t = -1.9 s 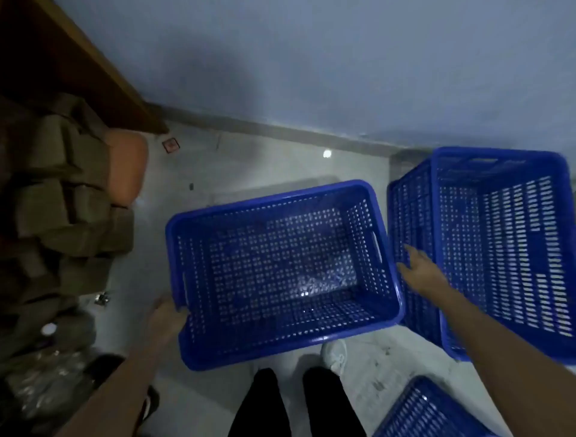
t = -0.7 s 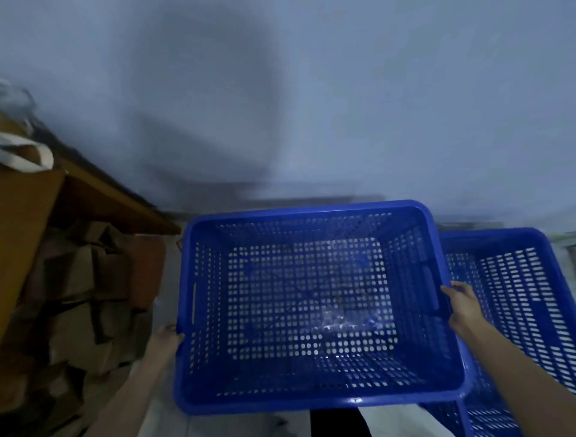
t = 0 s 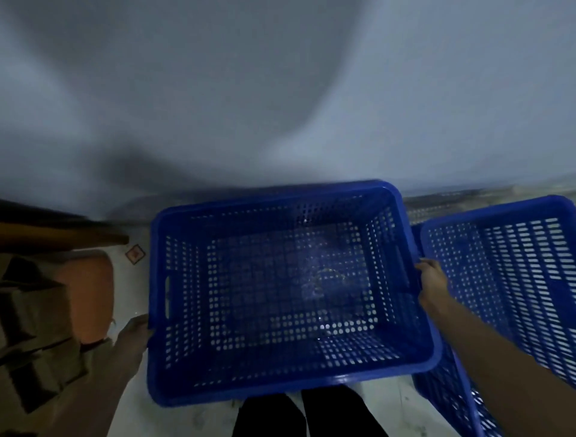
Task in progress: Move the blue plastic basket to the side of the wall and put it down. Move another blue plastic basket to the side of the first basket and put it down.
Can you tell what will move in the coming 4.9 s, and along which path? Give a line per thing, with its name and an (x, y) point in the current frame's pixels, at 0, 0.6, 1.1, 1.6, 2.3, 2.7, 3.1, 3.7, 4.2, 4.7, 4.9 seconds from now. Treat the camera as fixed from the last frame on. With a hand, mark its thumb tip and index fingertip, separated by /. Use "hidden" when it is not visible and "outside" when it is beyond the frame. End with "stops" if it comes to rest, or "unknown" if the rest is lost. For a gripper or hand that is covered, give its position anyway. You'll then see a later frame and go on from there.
blue plastic basket: (290, 293) (287, 272) (283, 267) (283, 267) (283, 267) (283, 267) (283, 267) (283, 267) (283, 267) hidden hidden
blue plastic basket: (504, 297) (504, 297) (504, 297) (504, 297) (504, 297) (506, 313) (515, 320) outside outside outside (348, 400)
left hand: (165, 325)/(169, 325) (183, 300)/(186, 290) (242, 298)/(238, 297) (395, 323)/(385, 321) (516, 356)/(524, 359) (452, 336)/(430, 325) (450, 335)/(452, 333) outside outside outside outside
right hand: (418, 266)/(413, 263) (404, 261)/(393, 261) (453, 301)/(453, 296) outside outside outside outside outside outside outside (475, 214)/(461, 206)

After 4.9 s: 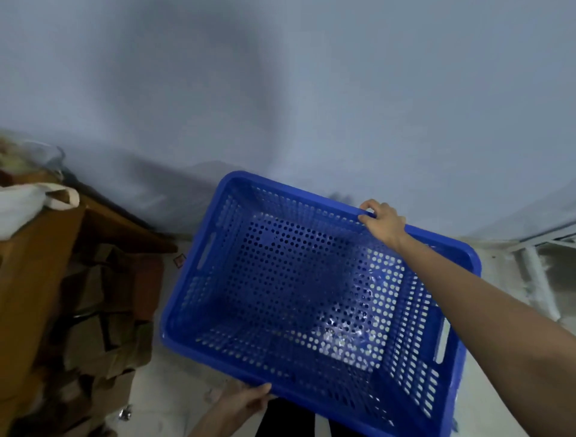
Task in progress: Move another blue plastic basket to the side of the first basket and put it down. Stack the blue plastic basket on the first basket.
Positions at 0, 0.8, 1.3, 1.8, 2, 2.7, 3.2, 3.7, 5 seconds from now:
blue plastic basket: (317, 302) (287, 262) (290, 259) stops
left hand: (276, 397)/(270, 370) (274, 341)/(273, 332) (243, 326)/(244, 322) (179, 316)/(174, 312) (178, 318)/(171, 311) (220, 306)/(204, 295) (271, 310)/(265, 320) (210, 312)/(205, 321) (198, 218)/(191, 228)
right hand: (360, 214)/(359, 213) (306, 194)/(306, 183) (350, 238)/(354, 222) (405, 312)/(411, 300) (405, 311)/(410, 299) (355, 310)/(368, 291) (292, 311)/(299, 320) (370, 315)/(377, 326) (388, 226)/(396, 231)

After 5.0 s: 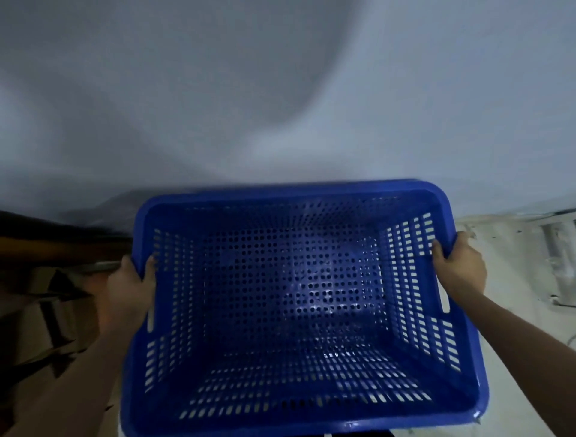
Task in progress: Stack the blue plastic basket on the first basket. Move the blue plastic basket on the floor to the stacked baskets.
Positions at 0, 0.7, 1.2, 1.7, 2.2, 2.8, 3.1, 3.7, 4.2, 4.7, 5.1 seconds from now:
blue plastic basket: (301, 306) (299, 301) (291, 295) (289, 277) (374, 320) stops
left hand: (151, 255)/(142, 270) (198, 214)/(157, 191) (161, 337)/(128, 304) (178, 413)/(147, 384) (262, 354)/(239, 325) outside outside outside outside outside outside
right hand: (437, 241)/(450, 249) (384, 217)/(423, 182) (448, 335)/(473, 308) (449, 382)/(479, 371) outside/(561, 427) outside outside outside outside outside outside

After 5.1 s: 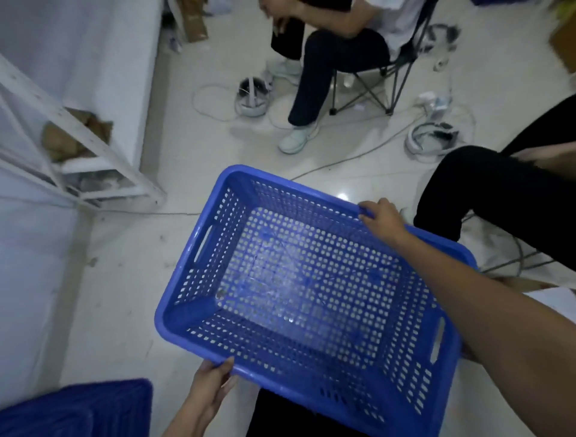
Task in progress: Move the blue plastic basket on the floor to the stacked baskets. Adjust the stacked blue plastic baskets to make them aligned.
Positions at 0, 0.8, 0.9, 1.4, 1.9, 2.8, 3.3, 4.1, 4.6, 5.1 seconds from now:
blue plastic basket: (311, 297) outside outside outside outside outside outside outside outside outside
left hand: (233, 362)/(233, 349) outside outside unknown
right hand: (360, 214)/(360, 206) outside outside outside unknown

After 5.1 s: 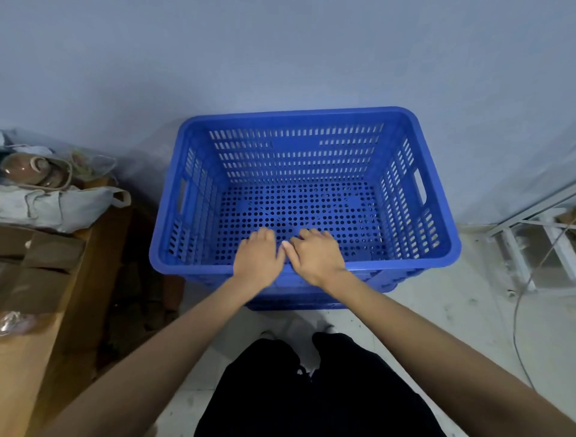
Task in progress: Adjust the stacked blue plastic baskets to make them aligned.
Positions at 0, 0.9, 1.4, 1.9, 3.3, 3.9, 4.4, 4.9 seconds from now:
left hand: (281, 242)/(271, 238) (206, 248)/(202, 254) (206, 235)/(204, 235) (200, 152)/(178, 144) (228, 140)/(205, 119) (276, 144)/(267, 115) (191, 182)/(175, 179) (191, 200)/(171, 187)
right hand: (288, 243)/(299, 247) (405, 238)/(418, 254) (407, 229)/(407, 224) (407, 136)/(418, 121) (365, 136)/(390, 113) (336, 143)/(349, 111) (411, 170)/(428, 139) (413, 184)/(432, 145)

